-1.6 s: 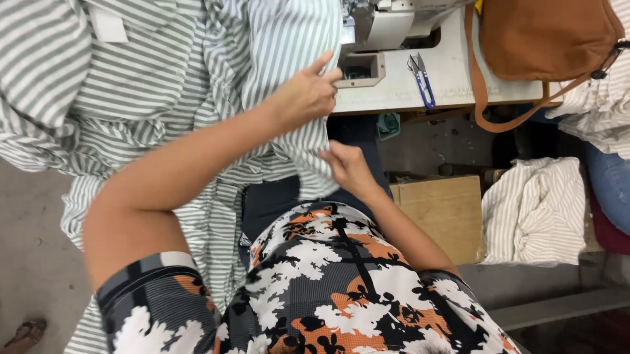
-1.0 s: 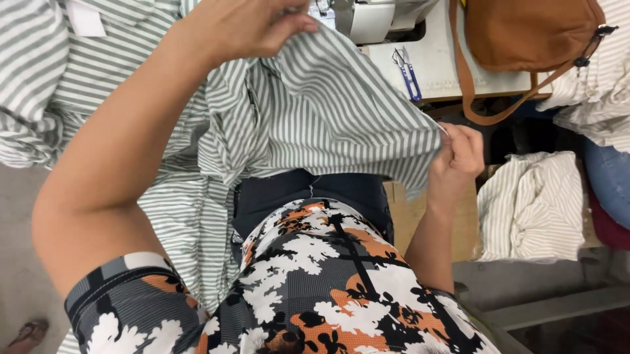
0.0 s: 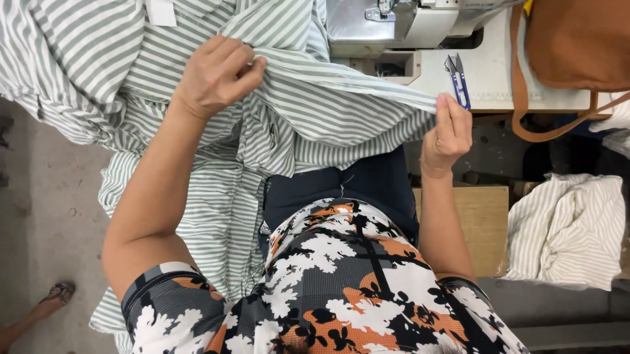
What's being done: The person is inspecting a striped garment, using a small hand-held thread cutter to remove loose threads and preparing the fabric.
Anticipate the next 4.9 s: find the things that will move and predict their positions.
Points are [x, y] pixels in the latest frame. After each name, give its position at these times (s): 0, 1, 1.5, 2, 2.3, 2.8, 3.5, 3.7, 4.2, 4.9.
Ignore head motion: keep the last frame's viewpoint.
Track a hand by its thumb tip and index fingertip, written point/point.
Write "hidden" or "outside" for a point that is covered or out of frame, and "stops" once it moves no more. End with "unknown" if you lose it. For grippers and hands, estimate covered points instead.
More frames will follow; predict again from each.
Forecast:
green and white striped garment: [305, 98] [323, 98] [321, 93] [320, 90] [320, 87] [317, 77] stops
left hand: [259, 52]/[249, 72] [274, 71]/[279, 80] [278, 54]/[279, 64] [279, 59]/[276, 64] [272, 36]/[260, 51] [267, 26]/[261, 39] [269, 29]/[265, 38] stops
right hand: [450, 106]/[441, 96] [456, 109]/[448, 98] [442, 100]/[439, 86] [418, 87]/[414, 84] [418, 84]/[412, 85] [423, 68]/[413, 70] [424, 69]/[414, 69] [424, 70]/[414, 69] [424, 71]/[417, 71] [424, 72]/[418, 73]

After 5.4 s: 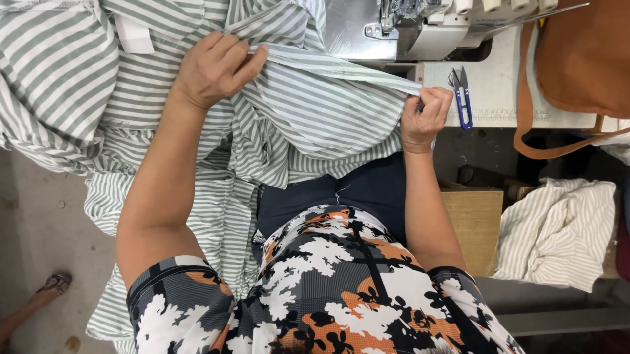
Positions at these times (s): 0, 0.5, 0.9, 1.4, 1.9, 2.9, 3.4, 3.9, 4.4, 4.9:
green and white striped garment: [300, 100] [301, 100] [300, 103] [301, 103] [302, 104] [285, 84] [280, 83] [287, 76] [320, 107] [324, 116]
left hand: [252, 47]/[265, 51] [256, 51]/[267, 57] [260, 56]/[265, 61] [259, 55]/[263, 62] [255, 53]/[260, 61] [329, 86]/[327, 69] [329, 90]/[325, 78] [330, 90]/[328, 77] [322, 85]/[323, 84] [330, 91]/[322, 74]
right hand: [427, 93]/[420, 92] [420, 94]/[415, 92] [344, 65]/[348, 67] [404, 73]/[399, 82] [362, 83]/[361, 91] [348, 98]/[346, 106] [350, 89]/[347, 94] [350, 113]/[347, 120] [461, 105]/[470, 98] [454, 111]/[459, 105]

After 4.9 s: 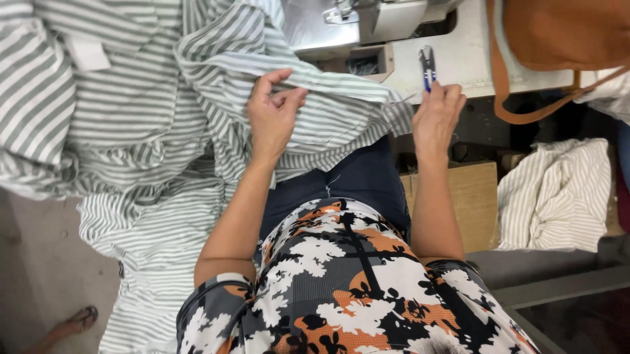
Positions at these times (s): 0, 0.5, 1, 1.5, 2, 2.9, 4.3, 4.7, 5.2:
green and white striped garment: [300, 113] [265, 104] [271, 101] [276, 109] [276, 109] [262, 92] [273, 94] [287, 98] [279, 100]
blue thread snips: [429, 74] [441, 103] [362, 127] [354, 118] [449, 72] [435, 75] stops
left hand: [299, 88]/[288, 72] [321, 99]/[297, 78] [313, 137]/[298, 120] [331, 176]/[325, 157] [343, 193]/[348, 166] [305, 120]/[313, 116] outside [270, 62]/[266, 61] [236, 62]/[261, 77]
right hand: [428, 91]/[433, 85] [447, 115]/[442, 106] [347, 127]/[355, 122] [341, 122]/[353, 119] [438, 73]/[448, 71] [386, 106]/[388, 99] [411, 148]/[414, 140] [334, 104]/[337, 91] [357, 104]/[354, 105]

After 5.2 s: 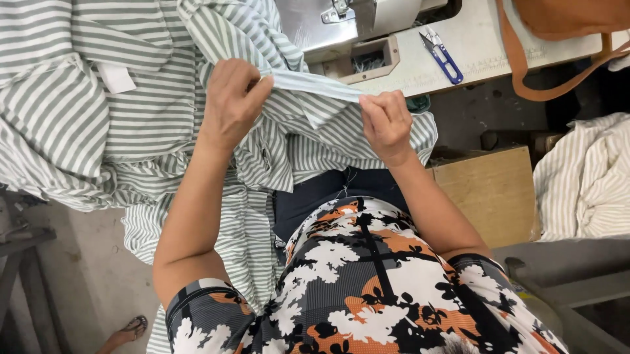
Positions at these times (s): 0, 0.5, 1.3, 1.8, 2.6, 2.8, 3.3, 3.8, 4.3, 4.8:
green and white striped garment: [290, 103] [289, 113] [279, 87] [307, 107] [305, 109] [302, 105] [293, 100] [286, 102] [295, 94] [280, 91]
left hand: [245, 70]/[268, 80] [259, 91]/[264, 105] [306, 104]/[315, 107] [309, 93]/[307, 96] [292, 81]/[293, 87] [291, 68]/[290, 78] [273, 69]/[281, 79] [260, 76]/[266, 85] [259, 37]/[272, 49] [293, 131]/[302, 135]
right hand: [364, 97]/[361, 97] [361, 106]/[358, 107] [357, 112]/[354, 114] [358, 100]/[353, 101] [358, 113]/[363, 118] [359, 108]/[360, 114] [360, 95]/[355, 98] [356, 103]/[350, 104] [348, 78]/[347, 74] [350, 78]/[352, 87]

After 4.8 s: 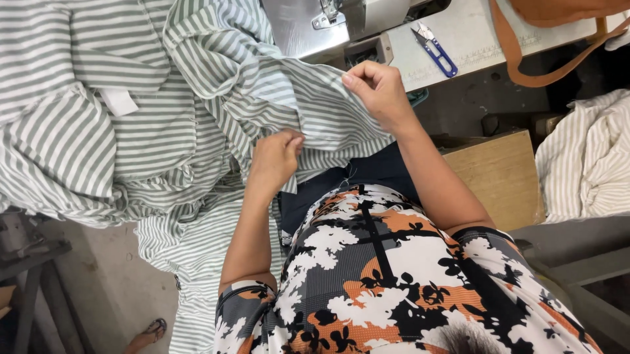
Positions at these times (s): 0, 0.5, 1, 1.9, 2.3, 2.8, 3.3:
left hand: [291, 133]/[300, 136] [298, 100]/[306, 96] [318, 93]/[314, 82] [278, 103]/[275, 93] [228, 139]/[224, 132] [246, 114]/[241, 112] [276, 104]/[274, 108]

